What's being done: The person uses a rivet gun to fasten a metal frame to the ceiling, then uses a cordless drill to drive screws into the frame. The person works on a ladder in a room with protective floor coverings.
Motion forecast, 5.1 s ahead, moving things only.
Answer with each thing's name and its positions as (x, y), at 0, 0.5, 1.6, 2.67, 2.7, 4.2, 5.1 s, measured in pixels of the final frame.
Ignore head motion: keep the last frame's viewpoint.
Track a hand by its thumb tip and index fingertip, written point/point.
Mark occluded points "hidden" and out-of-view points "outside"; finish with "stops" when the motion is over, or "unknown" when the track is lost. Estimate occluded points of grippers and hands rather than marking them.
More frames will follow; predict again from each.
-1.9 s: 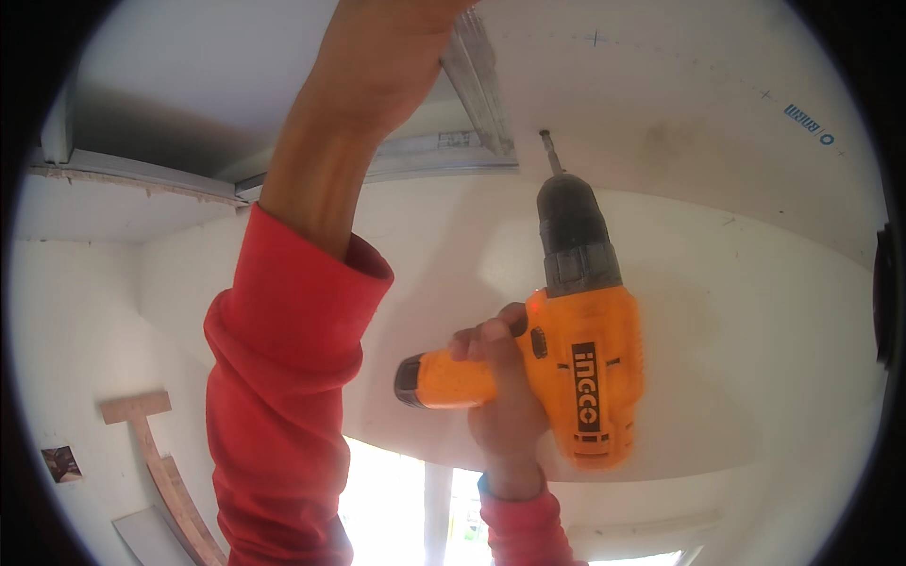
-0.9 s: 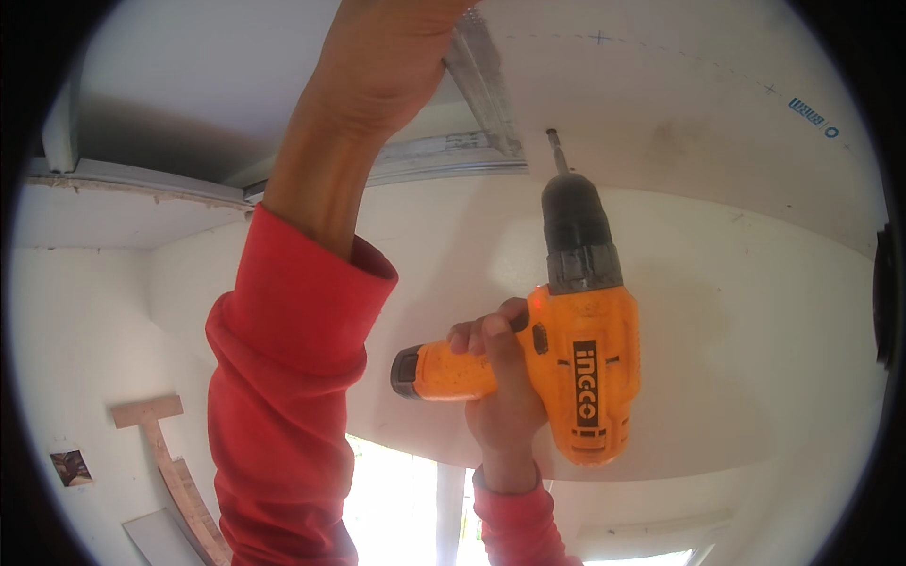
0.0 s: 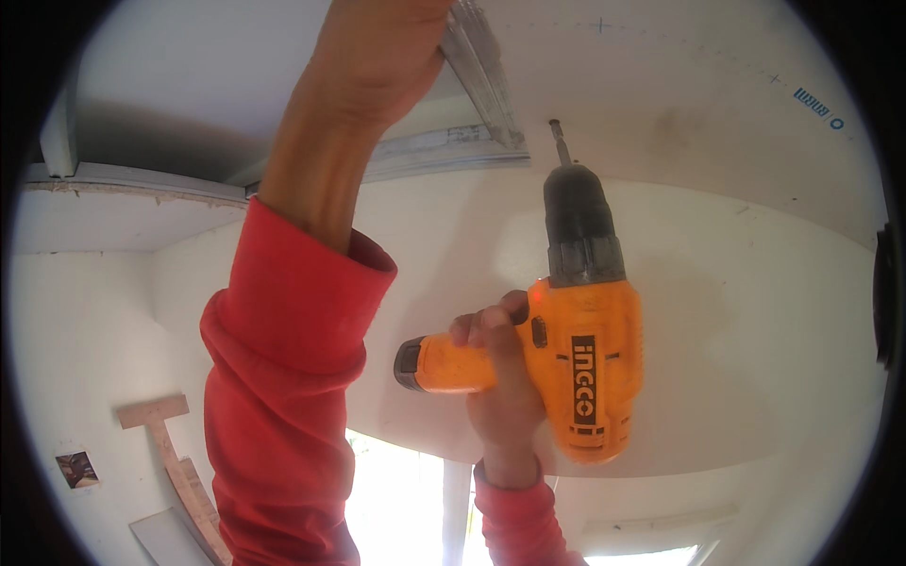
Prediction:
orange cordless drill: (580, 333) (577, 337) (565, 334) (574, 322) (577, 321) (568, 328) (646, 336)
left hand: outside outside outside outside outside outside outside/(551, 12)
right hand: (487, 322)/(522, 297) (489, 325)/(524, 302) (480, 321)/(508, 301) (498, 308)/(526, 285) (498, 307)/(526, 285) (487, 318)/(516, 292) (574, 328)/(580, 292)

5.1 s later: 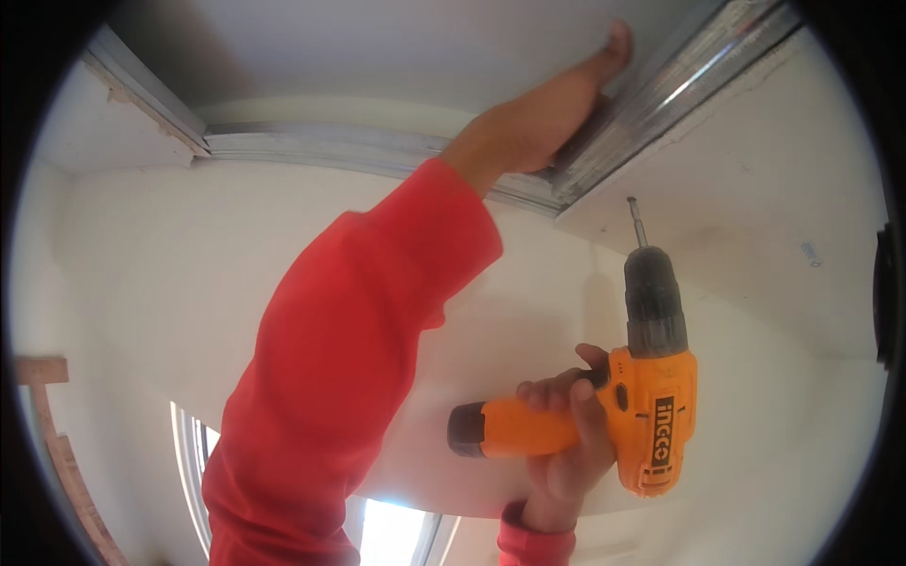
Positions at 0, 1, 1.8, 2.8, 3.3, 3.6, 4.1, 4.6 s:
left hand: (598, 15)/(624, 87) (617, 73)/(615, 121) (595, 181)/(578, 119) (608, 203)/(588, 148) (607, 206)/(593, 159) (610, 209)/(595, 175) (609, 206)/(595, 167) (616, 213)/(599, 184)
right hand: (584, 382)/(582, 347) (577, 386)/(576, 350) (579, 388)/(578, 351) (575, 390)/(566, 346) (561, 380)/(575, 353) (551, 378)/(576, 359) (548, 385)/(582, 362) (551, 389)/(576, 366)

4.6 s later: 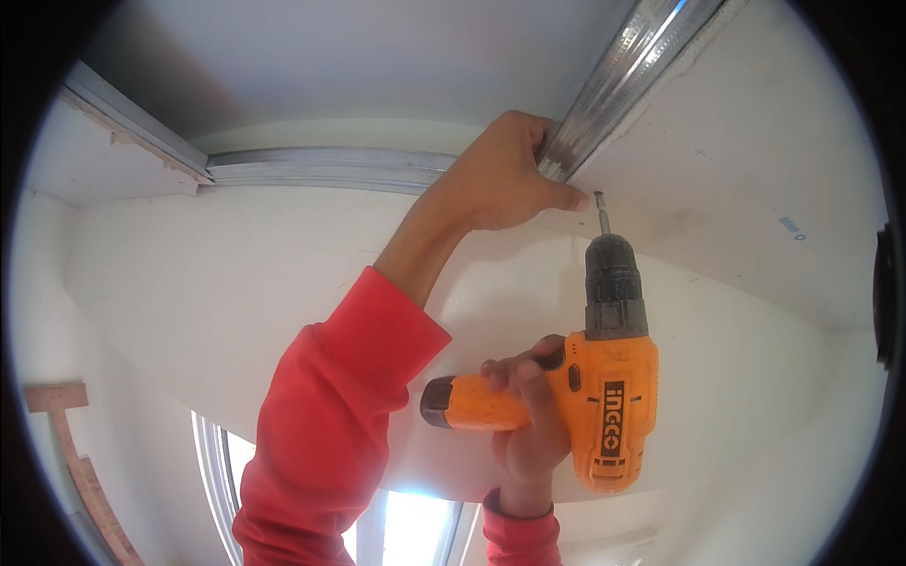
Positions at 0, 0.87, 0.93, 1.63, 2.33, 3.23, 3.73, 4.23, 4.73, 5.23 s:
orange cordless drill: (607, 376) (609, 381) (609, 381) (598, 379) (592, 376) (581, 367) (575, 369) (562, 367) (556, 366) (548, 371)
left hand: (580, 206)/(565, 180) (584, 202)/(573, 156) (577, 204)/(569, 158) (575, 196)/(568, 157) (570, 199)/(575, 166) (556, 80)/(579, 101) (528, 75)/(562, 96) (559, 89)/(559, 65) (608, 141)/(623, 100) (621, 132)/(631, 100)
right hand: (525, 367)/(548, 346) (533, 369)/(554, 347) (530, 371)/(557, 344) (519, 371)/(543, 345) (515, 370)/(545, 346) (504, 373)/(535, 344) (501, 371)/(532, 343) (494, 367)/(523, 341) (488, 369)/(516, 341) (485, 364)/(511, 343)

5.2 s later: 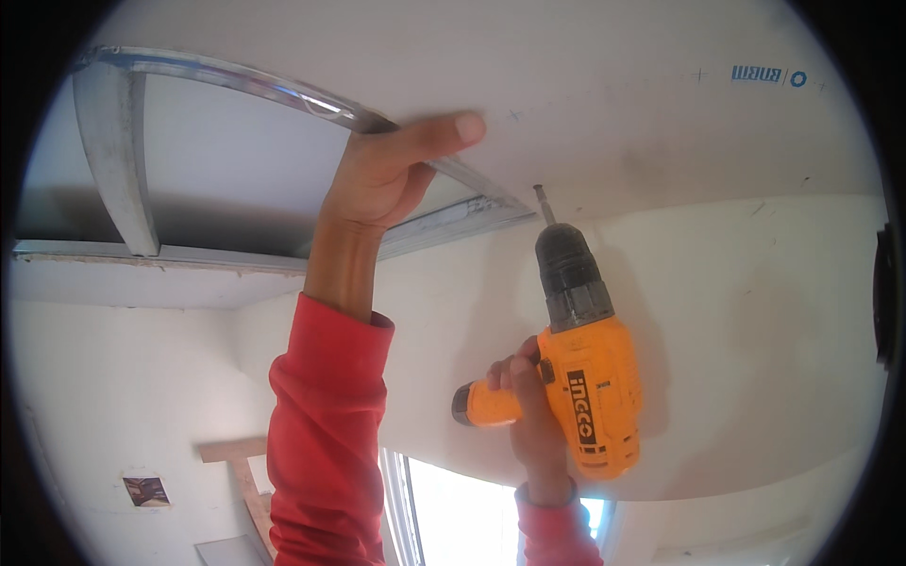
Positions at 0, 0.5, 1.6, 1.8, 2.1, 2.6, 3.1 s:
left hand: (466, 128)/(468, 88) (470, 118)/(475, 79) (469, 110)/(473, 76) (471, 108)/(474, 77) (468, 111)/(473, 78) (451, 113)/(465, 80) (441, 105)/(464, 82)

